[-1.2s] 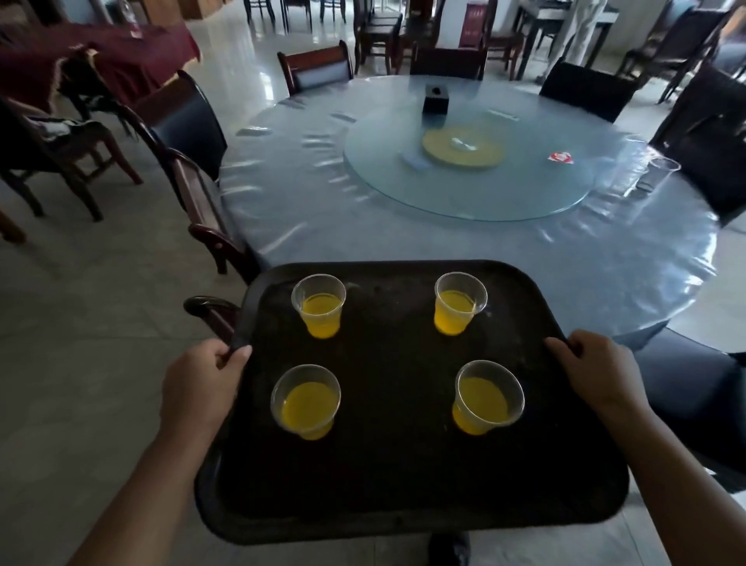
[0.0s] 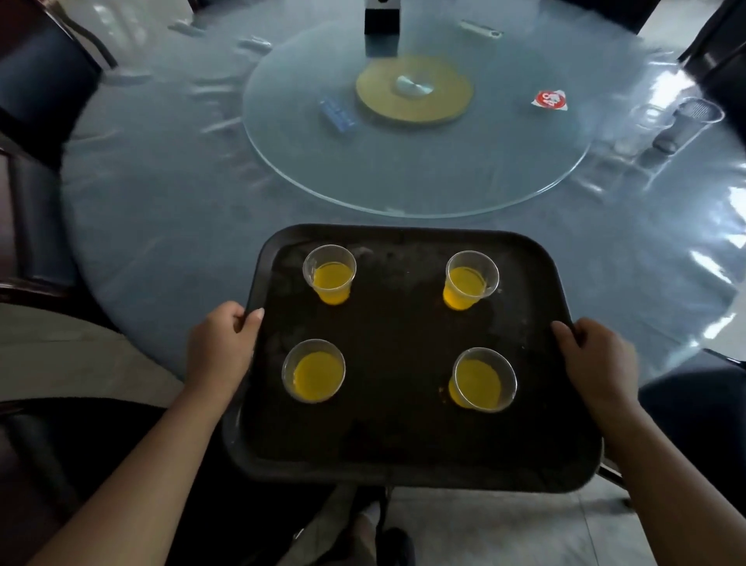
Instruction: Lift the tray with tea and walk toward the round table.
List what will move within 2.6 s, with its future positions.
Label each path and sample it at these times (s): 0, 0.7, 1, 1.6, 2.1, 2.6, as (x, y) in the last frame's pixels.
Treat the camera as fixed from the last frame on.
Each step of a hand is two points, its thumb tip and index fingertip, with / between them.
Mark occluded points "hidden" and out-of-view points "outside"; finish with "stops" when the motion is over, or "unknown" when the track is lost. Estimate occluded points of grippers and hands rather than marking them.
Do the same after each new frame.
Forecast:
dark tray with four cups of tea: (411, 352) (397, 304) (396, 307) stops
left hand: (256, 308)/(244, 331) (275, 280)/(269, 292) (274, 284)/(269, 298) (276, 283)/(270, 299) stops
right hand: (559, 322)/(569, 351) (517, 283)/(527, 303) (512, 282)/(522, 302) (507, 284)/(515, 301) (507, 286)/(516, 305) (509, 291)/(518, 310)

